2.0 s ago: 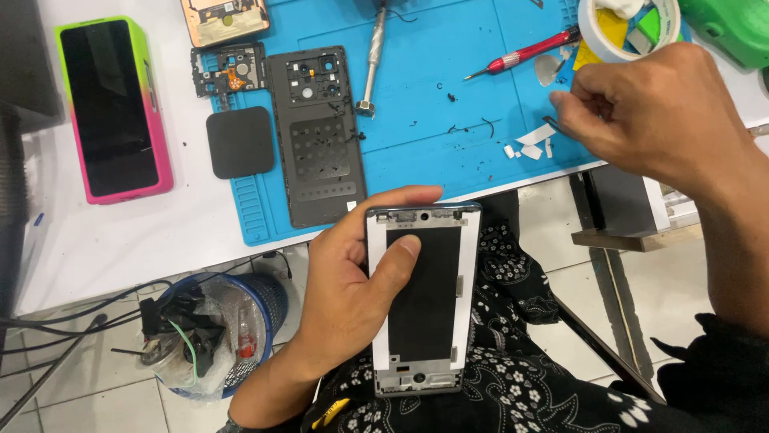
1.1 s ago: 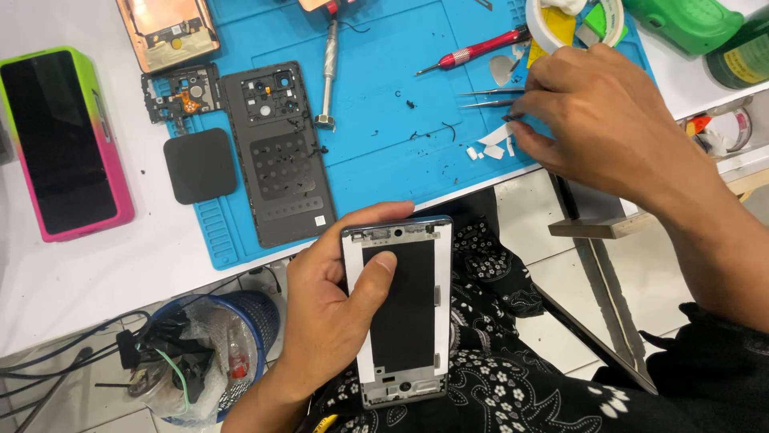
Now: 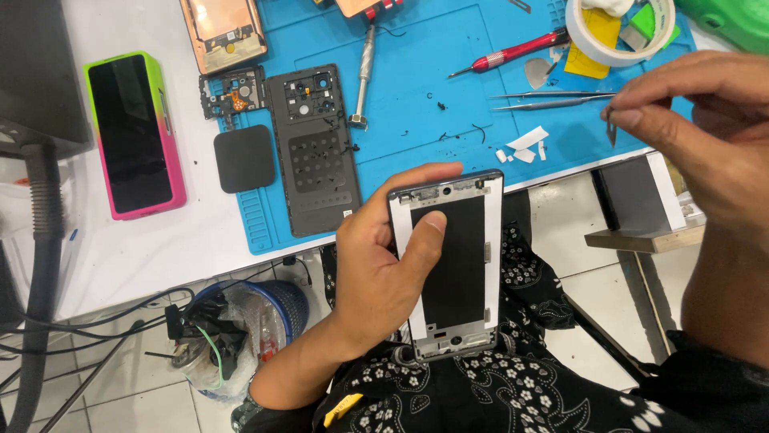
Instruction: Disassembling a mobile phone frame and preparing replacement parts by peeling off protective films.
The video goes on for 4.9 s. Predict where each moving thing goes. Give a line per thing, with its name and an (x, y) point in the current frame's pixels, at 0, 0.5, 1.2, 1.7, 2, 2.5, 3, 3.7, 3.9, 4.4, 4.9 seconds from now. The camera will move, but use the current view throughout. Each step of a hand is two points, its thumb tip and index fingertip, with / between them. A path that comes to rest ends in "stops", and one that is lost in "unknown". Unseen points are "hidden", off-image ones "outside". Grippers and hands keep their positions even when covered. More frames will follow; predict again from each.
phone frame with black panel and white strips: (449, 265) (450, 259) (454, 245) (455, 245) (458, 248) (461, 251) (460, 253) (449, 257) (430, 260) (437, 284) (444, 287)
metal tweezers: (565, 99) (565, 99) (565, 99) (565, 99) (565, 99) (565, 99) (565, 99) (565, 99) (565, 99) (531, 107) (524, 165)
small scalpel blade: (612, 127) (574, 158) (514, 207) (493, 203) (486, 211) (484, 213) (480, 216) (621, 139) (669, 113) (543, 143) (543, 143)
left hand: (442, 212)/(455, 176) (442, 204)/(456, 172) (437, 213)/(441, 168) (439, 222)/(441, 176) (442, 237)/(443, 190) (445, 248)/(441, 200) (444, 250)/(438, 204) (430, 244)/(428, 197) (404, 231)/(405, 189) (420, 236)/(438, 191) (427, 256)/(441, 205)
right hand: (612, 112)/(619, 98) (573, 87)/(573, 86) (509, 224)/(548, 202) (502, 206)/(510, 196) (503, 221)/(502, 205) (500, 232)/(497, 213) (502, 234)/(494, 217) (521, 239)/(529, 215) (685, 126)/(685, 112) (554, 114)/(548, 84) (612, 223)/(597, 180)

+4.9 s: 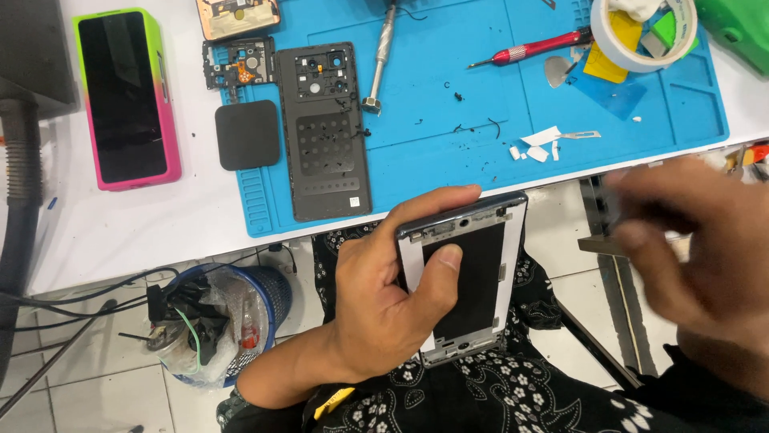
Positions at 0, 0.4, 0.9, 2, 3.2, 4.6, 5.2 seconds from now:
phone frame with black panel and white strips: (465, 279) (471, 281) (472, 291) (473, 293) (473, 300) (536, 152) (528, 160)
metal tweezers: (561, 163) (561, 239) (561, 243) (554, 255) (580, 262) (726, 317) (596, 330)
left hand: (451, 247)/(466, 195) (458, 260)/(468, 205) (459, 266)/(470, 212) (458, 276)/(467, 219) (459, 273)/(472, 222) (628, 223)/(612, 226) (570, 226)/(575, 243)
right hand: (625, 226)/(612, 183) (580, 252)/(577, 219) (569, 243)/(574, 225) (571, 266)/(561, 231) (596, 270)/(599, 236) (609, 207)/(629, 197) (548, 230)/(583, 201)

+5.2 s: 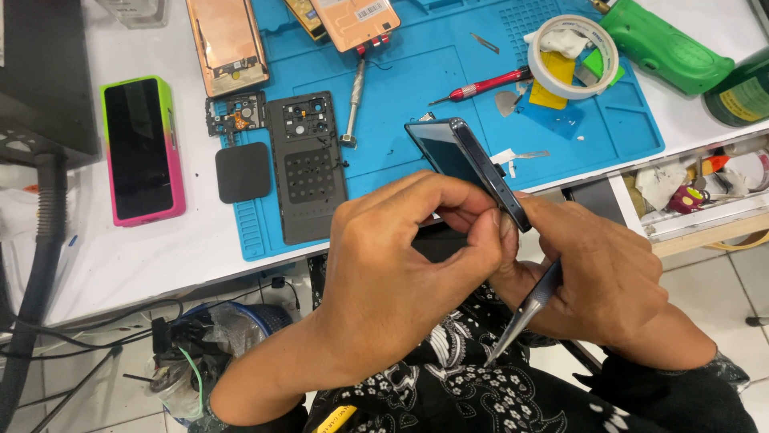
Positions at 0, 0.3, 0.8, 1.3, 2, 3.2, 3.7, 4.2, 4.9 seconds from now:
phone frame with black panel and white strips: (463, 166) (453, 170) (450, 168) (469, 157) (457, 165) (478, 258) (485, 277) (524, 282) (473, 252)
metal tweezers: (532, 303) (515, 314) (514, 316) (548, 301) (517, 315) (667, 167) (556, 217) (541, 200) (522, 178)
left hand: (488, 211)/(491, 223) (474, 228)/(475, 237) (465, 231)/(468, 230) (489, 219)/(493, 225) (472, 235)/(473, 236) (481, 236)/(489, 187) (407, 238)/(425, 224) (412, 279)/(413, 285) (384, 245)/(371, 244)
right hand: (497, 227)/(519, 198) (493, 242)/(514, 208) (479, 239)/(507, 209) (519, 215)/(537, 192) (505, 236)/(521, 207) (533, 174)/(528, 153) (513, 269)/(514, 257) (526, 269)/(532, 262) (539, 196)/(497, 155)

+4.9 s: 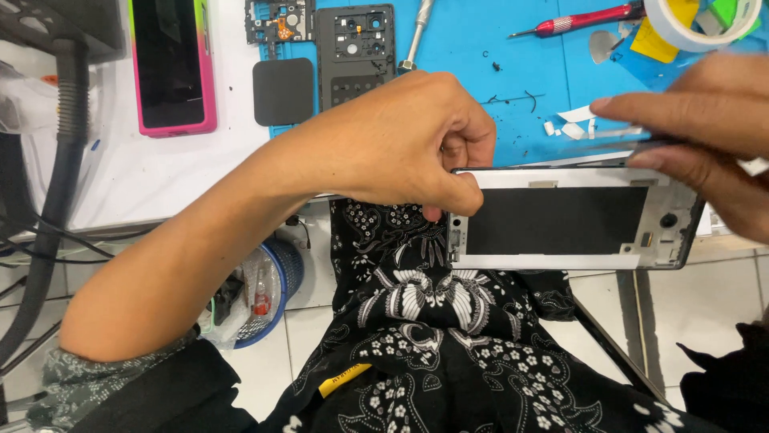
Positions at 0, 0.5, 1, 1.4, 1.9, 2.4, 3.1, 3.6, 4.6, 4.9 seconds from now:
phone frame with black panel and white strips: (571, 219) (546, 260) (551, 266) (550, 270) (542, 268) (542, 272) (538, 262) (536, 245) (543, 227) (546, 236)
metal tweezers: (625, 140) (529, 198) (523, 202) (523, 203) (523, 204) (519, 207) (624, 163) (626, 139) (628, 110) (749, 121)
left hand: (456, 197)/(444, 193) (464, 221)/(446, 216) (468, 228)/(445, 214) (465, 233)/(446, 223) (461, 229)/(437, 214) (462, 234)/(440, 223) (445, 224)/(425, 214) (432, 213)/(436, 218) (410, 191)/(423, 198) (422, 200)/(429, 210)
right hand: (642, 164)/(600, 107) (603, 176)/(543, 170) (587, 182)/(537, 174) (589, 175)/(541, 182) (575, 184)/(537, 177) (579, 175)/(533, 184) (618, 191)/(576, 135) (633, 107)/(626, 110) (614, 84)/(646, 73) (615, 155)/(599, 125)

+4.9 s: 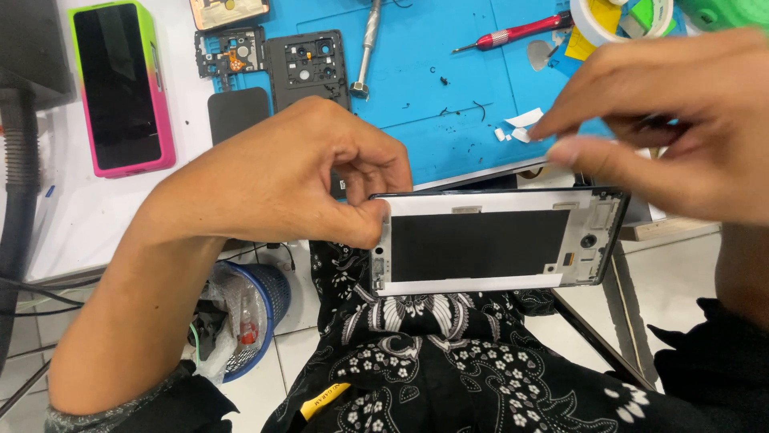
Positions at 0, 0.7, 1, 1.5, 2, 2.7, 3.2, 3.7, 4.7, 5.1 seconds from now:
phone frame with black panel and white strips: (493, 242) (504, 226) (501, 205) (459, 218) (423, 258) (413, 263) (415, 216) (444, 213) (439, 233) (468, 261)
metal tweezers: (643, 124) (589, 171) (625, 174) (614, 187) (603, 201) (534, 91) stops
left hand: (374, 220)/(383, 229) (290, 66)/(398, 44) (307, 122)/(300, 78) (387, 217)/(495, 187) (326, 252)/(508, 184) (318, 259)/(491, 180) (361, 255)/(380, 279) (346, 264)/(373, 195) (340, 202)/(328, 140) (369, 185)/(364, 184)
right hand: (546, 160)/(530, 133) (530, 201)/(535, 210) (547, 189)/(552, 179) (508, 214)/(507, 216) (649, 154)/(587, 129) (595, 100)/(563, 93) (393, 312)/(495, 183) (416, 265)/(522, 173) (480, 324)/(401, 212) (492, 293)/(365, 206)

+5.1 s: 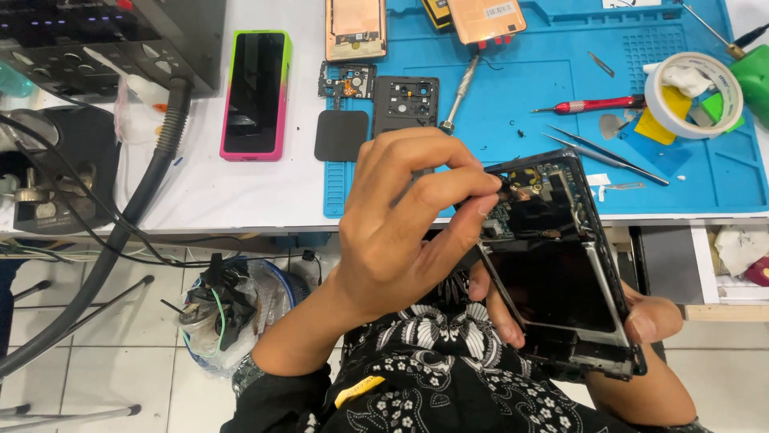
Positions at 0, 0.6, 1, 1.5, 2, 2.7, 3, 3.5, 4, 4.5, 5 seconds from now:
phone frame with black panel and white strips: (553, 259) (564, 282) (535, 270) (530, 245) (575, 189) (581, 187) (581, 183) (568, 193) (539, 203) (562, 257) (556, 272)
left hand: (489, 185)/(491, 180) (475, 285)/(518, 204) (469, 190)/(476, 186) (480, 170)/(473, 149) (485, 203)/(475, 179) (542, 188)/(542, 146) (560, 220)/(528, 160) (554, 243)/(558, 245) (521, 224)/(484, 252) (541, 260)/(489, 285) (538, 275)/(495, 296)
right hand: (570, 286)/(458, 211) (514, 209)/(464, 189) (515, 213)/(465, 197) (526, 221)/(476, 207) (618, 265)/(530, 231) (655, 263)/(539, 220) (598, 267)/(550, 172) (541, 241)/(643, 194) outside/(737, 203) (646, 194)/(639, 170) (642, 190)/(632, 188)

